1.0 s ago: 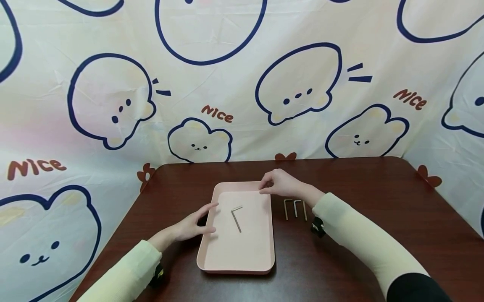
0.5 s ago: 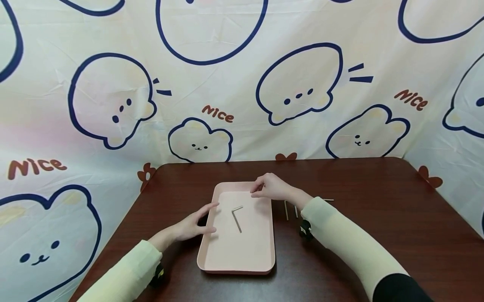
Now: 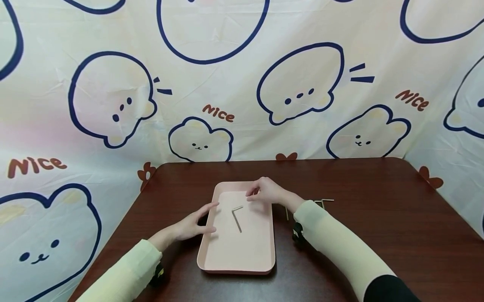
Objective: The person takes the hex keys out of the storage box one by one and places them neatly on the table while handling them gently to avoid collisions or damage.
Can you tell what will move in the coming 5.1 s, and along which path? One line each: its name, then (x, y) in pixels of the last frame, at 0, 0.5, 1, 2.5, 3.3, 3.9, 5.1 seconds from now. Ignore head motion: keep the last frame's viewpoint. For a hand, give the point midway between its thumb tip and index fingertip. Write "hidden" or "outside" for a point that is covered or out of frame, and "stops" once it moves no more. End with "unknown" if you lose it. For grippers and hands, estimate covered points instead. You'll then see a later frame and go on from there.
L-shaped metal hex key: (235, 218) (235, 218) (235, 218) (236, 218) (242, 210) (252, 206) (289, 199)
right hand: (242, 199) (235, 205) (232, 211) (232, 209) (238, 201) (248, 196) (285, 190)

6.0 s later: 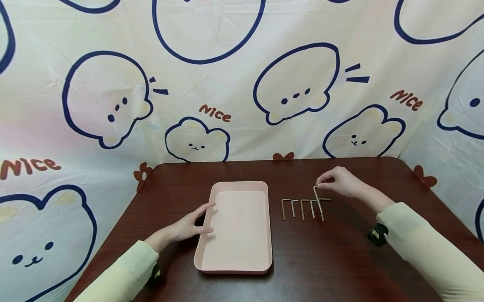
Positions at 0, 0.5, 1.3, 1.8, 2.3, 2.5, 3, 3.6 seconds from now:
L-shaped metal hex key: (317, 195) (326, 197) (332, 202) (335, 206) (335, 207) (335, 206) (334, 208) hidden
right hand: (312, 187) (323, 188) (329, 193) (331, 197) stops

